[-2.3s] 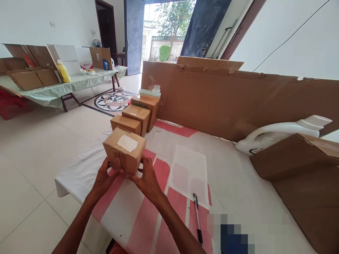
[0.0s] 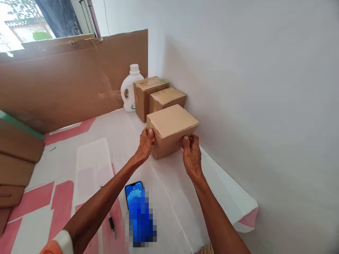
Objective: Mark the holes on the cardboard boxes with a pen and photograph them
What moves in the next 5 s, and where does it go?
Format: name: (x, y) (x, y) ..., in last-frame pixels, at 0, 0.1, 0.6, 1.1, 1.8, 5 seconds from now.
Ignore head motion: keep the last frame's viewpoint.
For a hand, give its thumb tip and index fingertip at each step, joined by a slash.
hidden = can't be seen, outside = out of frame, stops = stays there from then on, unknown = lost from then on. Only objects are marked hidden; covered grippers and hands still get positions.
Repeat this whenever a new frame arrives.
plain cardboard box with corner hole: (172, 131) (155, 133) (40, 231) (34, 236) (42, 241) hidden
left hand: (143, 130)/(147, 126) (127, 138)/(134, 131) outside/(28, 228) outside/(8, 251) outside unknown
right hand: (187, 133)/(182, 134) (170, 144)/(169, 136) (72, 236)/(75, 209) (59, 251)/(73, 226) outside/(76, 225) unknown

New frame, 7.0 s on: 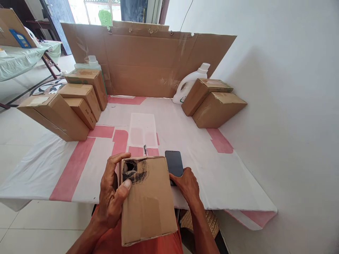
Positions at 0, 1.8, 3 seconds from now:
plain cardboard box with corner hole: (148, 200) (135, 191) (130, 171)
black smartphone: (174, 165) hidden (177, 174)
left hand: (127, 177)/(127, 156) (108, 171)/(113, 157) (101, 169)/(111, 158)

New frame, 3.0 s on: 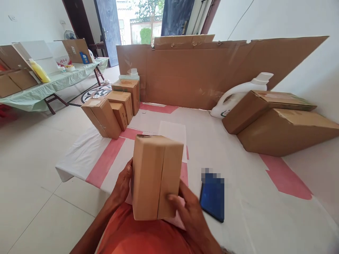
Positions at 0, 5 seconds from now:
plain cardboard box with corner hole: (156, 176) (93, 132)
plain taped cardboard box with corner hole: (286, 132) (157, 147)
right hand: (166, 189)/(162, 174) (166, 172)/(171, 158)

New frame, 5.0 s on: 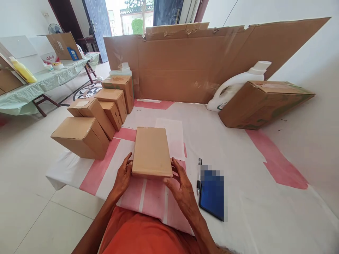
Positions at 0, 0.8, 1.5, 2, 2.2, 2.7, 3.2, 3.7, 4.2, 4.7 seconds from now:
plain taped cardboard box with corner hole: (152, 152) (165, 152) (156, 146) (154, 188) (154, 205) (158, 220) (161, 221) (155, 213) (153, 213) (153, 218)
pen with black grip: (199, 176) (199, 176) (199, 176) (199, 176) (199, 176) (199, 176) (199, 176) (201, 169) (228, 182) (232, 224)
right hand: (164, 175)/(168, 159) (192, 156)/(179, 147) (197, 145)/(173, 136) (175, 161)/(174, 160) (178, 181)/(177, 174) (176, 190)/(178, 174) (177, 185)/(176, 170) (198, 183)/(197, 181) (202, 177)/(202, 182) (192, 196)/(188, 190)

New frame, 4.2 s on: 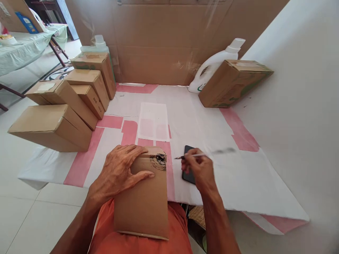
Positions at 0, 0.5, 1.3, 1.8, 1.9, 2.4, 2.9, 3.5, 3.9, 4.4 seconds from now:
plain taped cardboard box with corner hole: (142, 194) (142, 198) (145, 198) (145, 195) (144, 195) (145, 194) (144, 195) (142, 197) (133, 198) (135, 200)
pen with black grip: (206, 155) (210, 191) (227, 199) (238, 158) (199, 140) (173, 147) (177, 153) stops
black smartphone: (189, 162) (189, 162) (189, 162) (189, 162) (189, 162) (189, 162) (196, 164) (208, 195) (175, 194) (182, 194)
left hand: (150, 172)/(148, 153) (153, 169)/(149, 155) (158, 171)/(152, 158) (157, 170)/(152, 156) (154, 168)/(150, 155) (152, 164)/(149, 151) (152, 162)/(147, 152) (148, 161)/(147, 154) (143, 159)/(141, 161) (142, 161)/(142, 159)
right hand: (184, 154)/(185, 158) (176, 172)/(172, 168) (175, 175)/(171, 175) (190, 148)/(185, 152) (177, 145)/(177, 150) (167, 155)/(173, 157) (183, 167)/(192, 168) (184, 193)/(165, 180) (185, 181)/(144, 195) (188, 182)/(148, 193)

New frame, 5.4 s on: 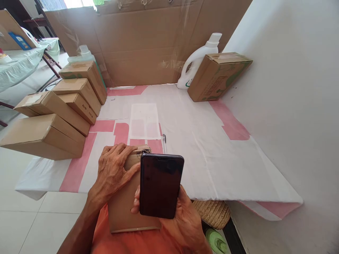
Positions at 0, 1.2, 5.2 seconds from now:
plain taped cardboard box with corner hole: (129, 195) (134, 176) (35, 171)
cardboard box with green print: (216, 77) (216, 77) (125, 123)
black smartphone: (160, 186) (188, 164) (193, 164)
left hand: (137, 159)/(139, 151) (129, 150)/(127, 138) (103, 141)/(107, 137)
right hand: (176, 179)/(142, 184) (195, 164)/(199, 162) (144, 148)/(146, 137)

